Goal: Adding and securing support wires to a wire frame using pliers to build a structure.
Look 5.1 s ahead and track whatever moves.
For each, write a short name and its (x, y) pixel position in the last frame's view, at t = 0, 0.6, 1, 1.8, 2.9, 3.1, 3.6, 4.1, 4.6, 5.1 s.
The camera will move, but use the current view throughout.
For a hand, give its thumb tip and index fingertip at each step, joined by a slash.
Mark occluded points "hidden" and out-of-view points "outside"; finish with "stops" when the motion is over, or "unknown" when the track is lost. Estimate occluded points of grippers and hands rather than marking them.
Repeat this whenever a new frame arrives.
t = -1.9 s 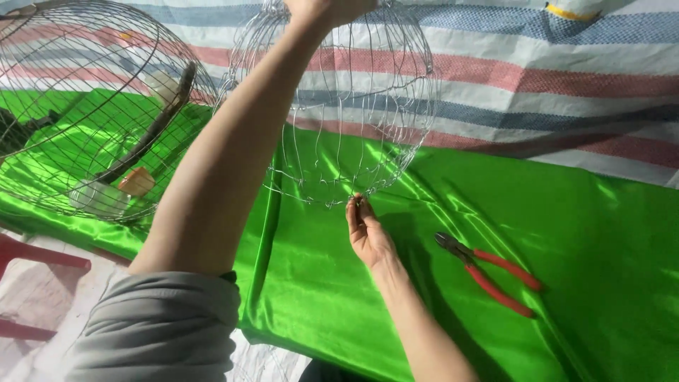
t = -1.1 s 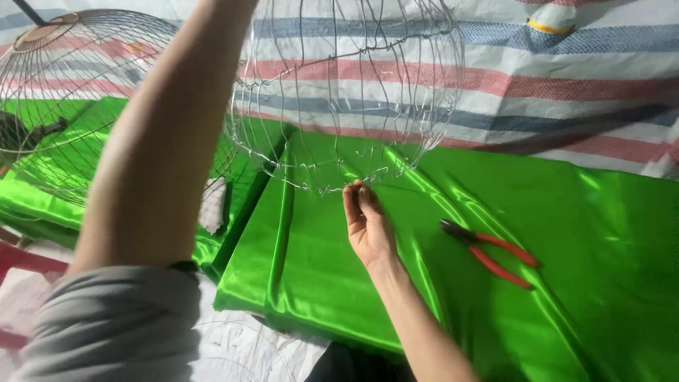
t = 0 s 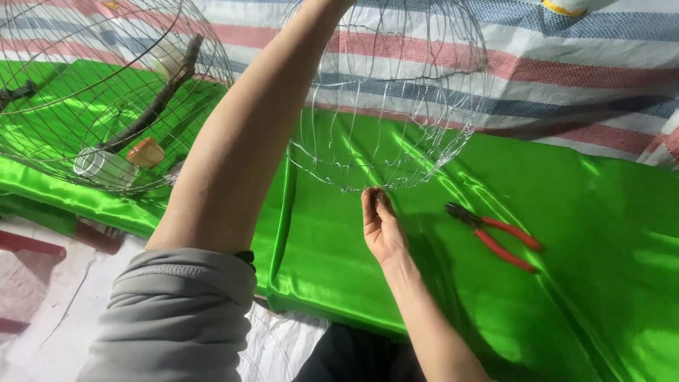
silver wire cage frame: (380, 76) (372, 87) (364, 76) (363, 76) (357, 77) (357, 76) (354, 76) stops
left hand: (397, 58)/(396, 54) (348, 206)/(346, 206) (356, 184)/(364, 175) (357, 184)/(369, 176) (354, 177)/(363, 176) (352, 178)/(361, 176) (353, 180)/(361, 178) (347, 178)/(356, 178) stops
right hand: (378, 200)/(377, 192) (382, 204)/(379, 195) (384, 197)/(381, 188) (385, 195)/(381, 186) (401, 199)/(395, 188) (400, 185)/(399, 166) (374, 167)/(392, 154) (365, 155)/(386, 149) (361, 155)/(382, 147) (360, 156)/(381, 146)

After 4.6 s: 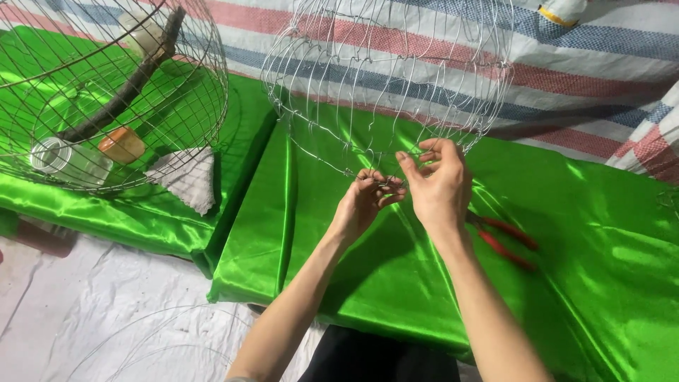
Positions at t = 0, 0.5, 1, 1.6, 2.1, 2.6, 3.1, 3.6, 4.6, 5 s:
silver wire cage frame: (388, 70) (388, 68) (389, 70) (388, 67) (393, 65) (394, 65) (392, 59) (399, 41) (400, 44) (399, 49)
red-handled pliers: (489, 233) (489, 233) (489, 233) (492, 229) (492, 231) (498, 229) (446, 217) (436, 186) (417, 174) (441, 190)
left hand: (371, 179)/(379, 179) (371, 179)/(380, 179) (372, 179)/(382, 179) (372, 179)/(378, 177) (372, 179)/(381, 178) (377, 180)/(382, 179) (371, 170)/(381, 169) (375, 136)/(384, 142) (376, 147)/(384, 148) (375, 150)/(382, 151)
right hand: (400, 156)/(422, 148) (400, 157)/(421, 146) (416, 163)/(428, 150) (496, 247)/(504, 228) (527, 257)/(509, 227) (517, 234)/(511, 226) (461, 247)/(444, 216) (447, 200)/(439, 160) (421, 179)/(412, 144) (444, 192)/(438, 167)

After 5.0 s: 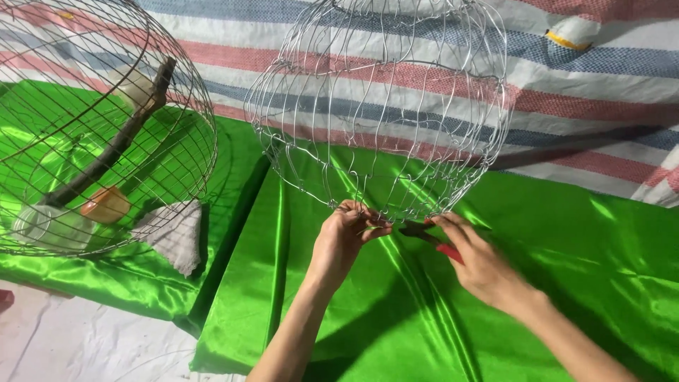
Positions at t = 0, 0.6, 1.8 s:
silver wire cage frame: (379, 104) (364, 106) (357, 107)
red-handled pliers: (441, 240) (437, 255) (418, 246)
right hand: (440, 253)/(432, 225) (468, 286)/(445, 233) (450, 272)/(430, 219)

